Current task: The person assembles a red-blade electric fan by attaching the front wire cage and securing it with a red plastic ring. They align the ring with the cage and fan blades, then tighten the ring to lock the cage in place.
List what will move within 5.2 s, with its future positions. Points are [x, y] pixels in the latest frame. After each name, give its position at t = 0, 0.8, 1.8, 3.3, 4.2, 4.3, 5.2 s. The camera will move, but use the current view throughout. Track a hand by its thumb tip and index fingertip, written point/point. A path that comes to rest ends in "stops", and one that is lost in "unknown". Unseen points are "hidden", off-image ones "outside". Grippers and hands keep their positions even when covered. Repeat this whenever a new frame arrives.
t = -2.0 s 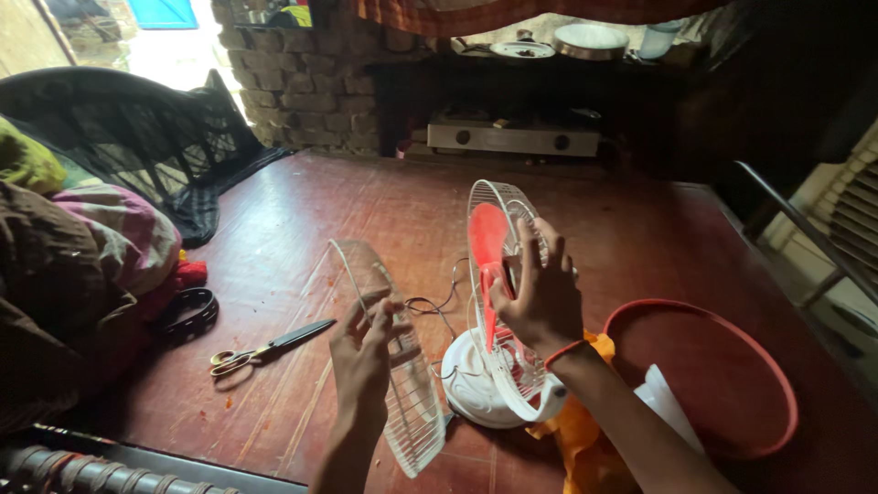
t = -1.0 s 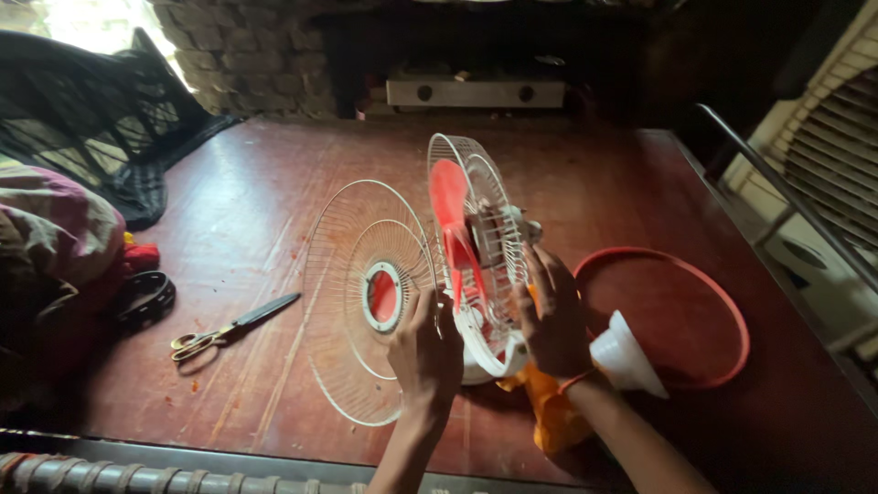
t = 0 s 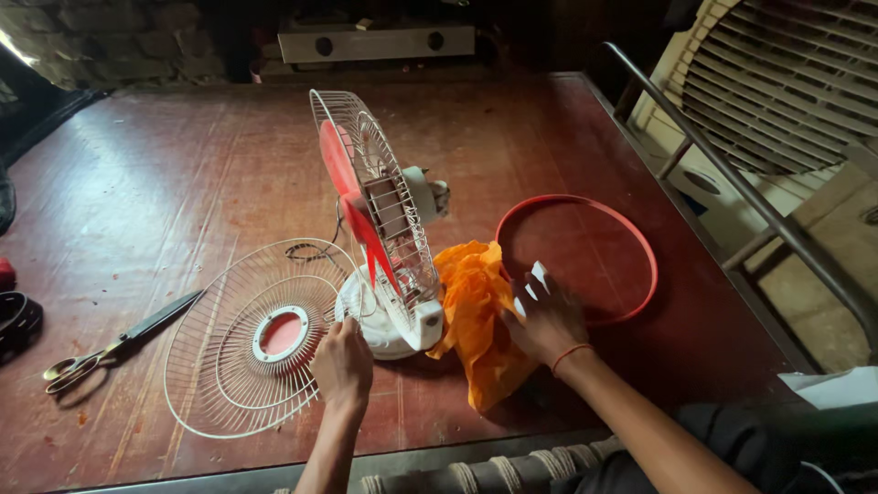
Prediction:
white wire front fan cage: [272, 338] [254, 358] stops
red plastic ring: [576, 261] [576, 261] [576, 261] [438, 50] outside outside [89, 219]
left hand: [353, 330]/[353, 333] [537, 312]/[528, 298] [498, 272]/[491, 273] [299, 86]/[287, 105] [69, 100]/[96, 109] [74, 111]/[97, 119] [209, 252]/[201, 256]
right hand: [505, 314]/[519, 279] [519, 302]/[523, 262] [540, 285]/[536, 281] [460, 186]/[489, 179] [488, 125]/[485, 124] [496, 102]/[491, 108] [362, 294]/[364, 259]

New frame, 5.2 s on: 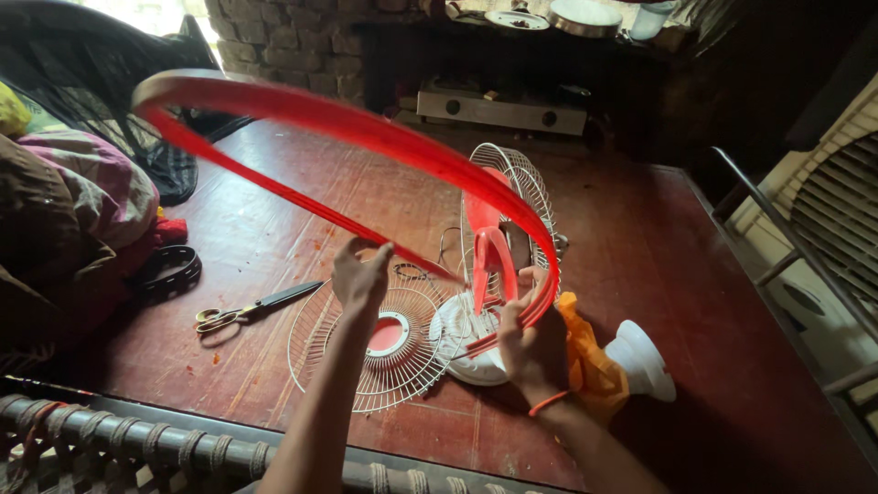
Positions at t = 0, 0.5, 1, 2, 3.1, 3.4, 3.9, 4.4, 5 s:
red plastic ring: [357, 199] [390, 216] [459, 181] [488, 262] [569, 265] [484, 214] [313, 293] [386, 246] [390, 277]
red-blade table fan: [501, 261] [501, 261] [501, 261] [522, 255] [533, 264] stops
orange cloth: [590, 360] [590, 360] [590, 360] [590, 360] [590, 360] [590, 360] [590, 360] [591, 334] [652, 310]
left hand: [390, 244]/[380, 246] [416, 284]/[407, 282] [437, 284]/[435, 286] [550, 367]/[546, 353] [473, 268]/[447, 243] [506, 337]/[507, 322] [451, 335]/[453, 349] [463, 339]/[466, 349] [467, 359]/[473, 369]
right hand: [517, 299]/[522, 273] [474, 335]/[483, 300] [488, 326]/[482, 346] [563, 324]/[556, 327] [634, 309]/[629, 323] [550, 338]/[551, 364] [550, 412]/[567, 407] [601, 377]/[615, 370] [675, 305]/[683, 310]

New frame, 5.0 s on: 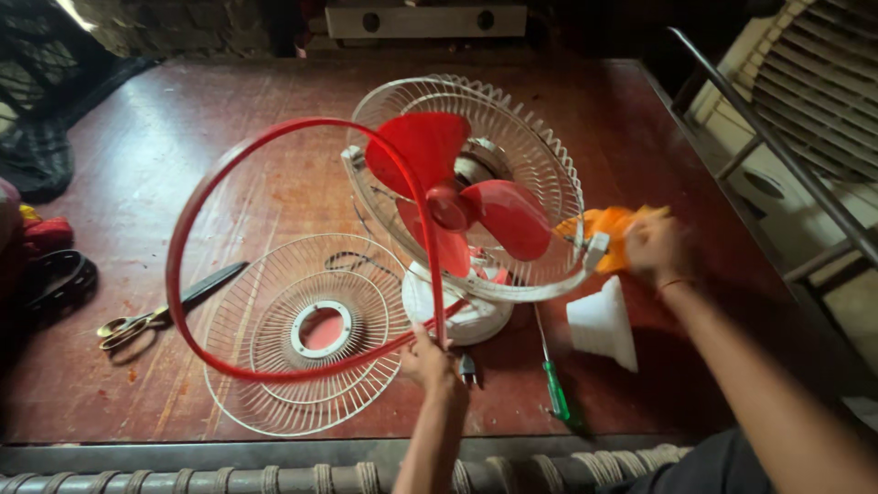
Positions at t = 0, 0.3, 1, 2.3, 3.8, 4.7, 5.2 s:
red plastic ring: [307, 250] [346, 286] [365, 340] [342, 337] [350, 344] [367, 358] [378, 360]
orange cloth: [610, 236] [617, 262] [617, 262] [703, 152] [681, 242] stops
white plastic motor cover: [601, 324] [605, 325] [695, 308] [790, 341] [604, 304] [604, 312] [604, 312]
green-handled screwdriver: [551, 373] [551, 373] [551, 373] [551, 373] [551, 373] [560, 356] [560, 357]
left hand: [415, 326]/[424, 335] [461, 333]/[473, 338] [472, 351]/[484, 362] [463, 354]/[476, 365] [468, 348]/[482, 361] [488, 355]/[504, 377] [482, 341]/[488, 356]
right hand: [635, 226]/[644, 229] [598, 323]/[615, 317] [686, 316]/[706, 302] [755, 141]/[776, 133] [588, 359]/[601, 347] [575, 400]/[575, 386] [513, 361]/[535, 353]

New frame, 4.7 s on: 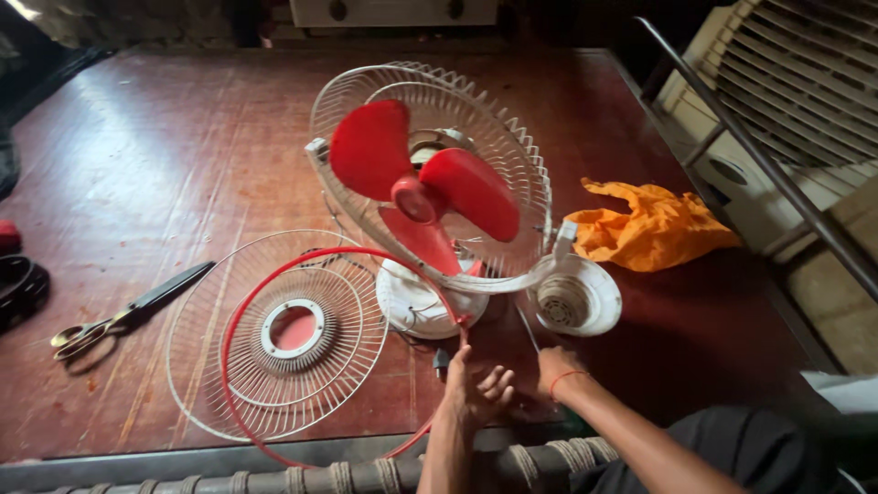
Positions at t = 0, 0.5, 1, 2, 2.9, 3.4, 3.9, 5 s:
white wire front fan cage: [285, 333] [285, 333] [285, 333] [285, 333] [285, 333] [283, 330] [251, 320] [245, 286]
red plastic ring: [340, 357] [351, 359] [358, 360] [339, 327] [323, 323] [292, 322] [276, 295] [227, 220]
left hand: [464, 348]/[482, 369] [457, 334]/[464, 350] [259, 402]/[213, 393] [242, 382]/[223, 366] [241, 392]/[213, 389] [218, 400]/[187, 395] [209, 304]/[157, 320] [122, 244]/[137, 251]
right hand: [551, 388]/[551, 375] [489, 353]/[510, 344] [464, 328]/[468, 328] [410, 296]/[415, 299] [421, 310]/[421, 303] [396, 311]/[401, 310] [403, 277]/[405, 278] [368, 199]/[376, 189]

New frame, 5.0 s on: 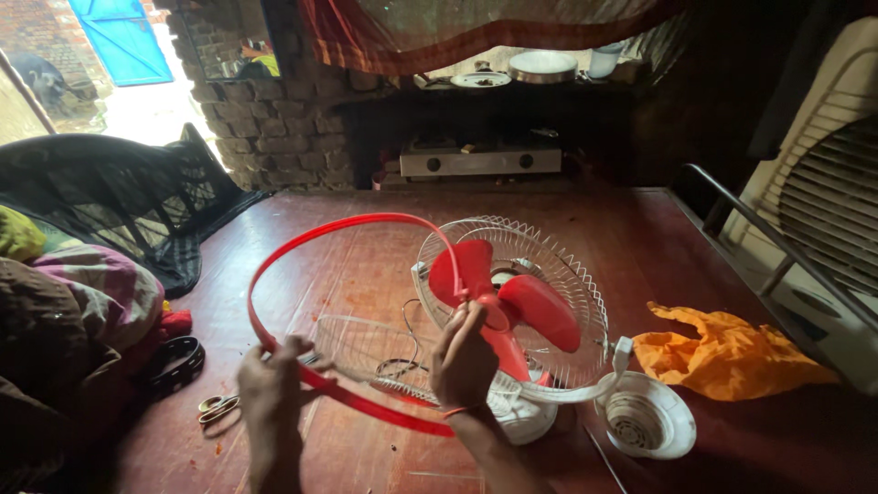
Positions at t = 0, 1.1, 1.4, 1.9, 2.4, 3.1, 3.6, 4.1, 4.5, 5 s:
white wire front fan cage: [377, 368] [472, 343] [478, 338] [483, 325] [475, 323] [474, 322] [475, 326] stops
red plastic ring: [359, 322] [494, 291] [509, 290] [532, 281] [525, 285] [550, 268] [545, 269] [541, 285] [541, 296] [535, 291]
left hand: [294, 336]/[295, 342] [489, 308]/[473, 253] [493, 288]/[474, 241] [502, 270]/[483, 233] [479, 255]/[469, 230] [474, 245]/[465, 228] [467, 239]/[465, 231] [464, 240]/[461, 233] [467, 241]/[458, 236] [462, 247]/[453, 245]
right hand: [458, 311]/[464, 305] [586, 268]/[590, 264] [607, 265]/[601, 271] [629, 263]/[626, 271] [627, 299]/[621, 306] [627, 349]/[603, 340] [543, 371]/[545, 358] [617, 393]/[609, 389] [635, 390]/[620, 380] [642, 319]/[648, 304]

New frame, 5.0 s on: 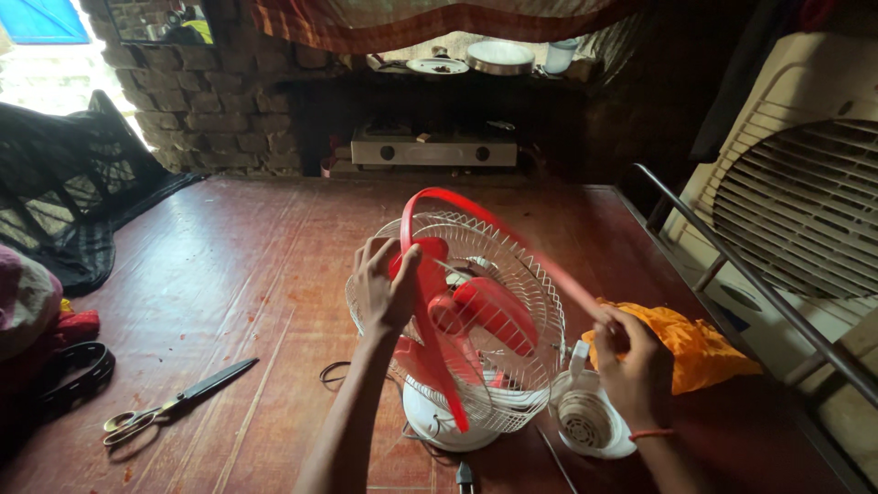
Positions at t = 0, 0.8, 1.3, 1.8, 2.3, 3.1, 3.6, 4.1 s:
white wire front fan cage: [425, 336] [365, 401] [301, 415] [282, 412] [284, 415] [295, 401] [310, 430] [319, 424]
red plastic ring: [494, 295] [433, 282] [388, 286] [330, 336] [370, 383] [384, 403] [400, 426] [404, 436]
left hand: [417, 247]/[408, 244] [308, 272]/[313, 313] [255, 307]/[244, 338] [217, 307]/[220, 339] [233, 315]/[236, 334] [235, 404]/[245, 436] [276, 482]/outside outside
right hand: [599, 324]/[604, 309] [654, 200]/[646, 217] [642, 193]/[631, 205] [543, 288]/[539, 297] [597, 329]/[594, 336] [552, 365]/[554, 369] [562, 371]/[560, 380] [556, 371]/[562, 379]

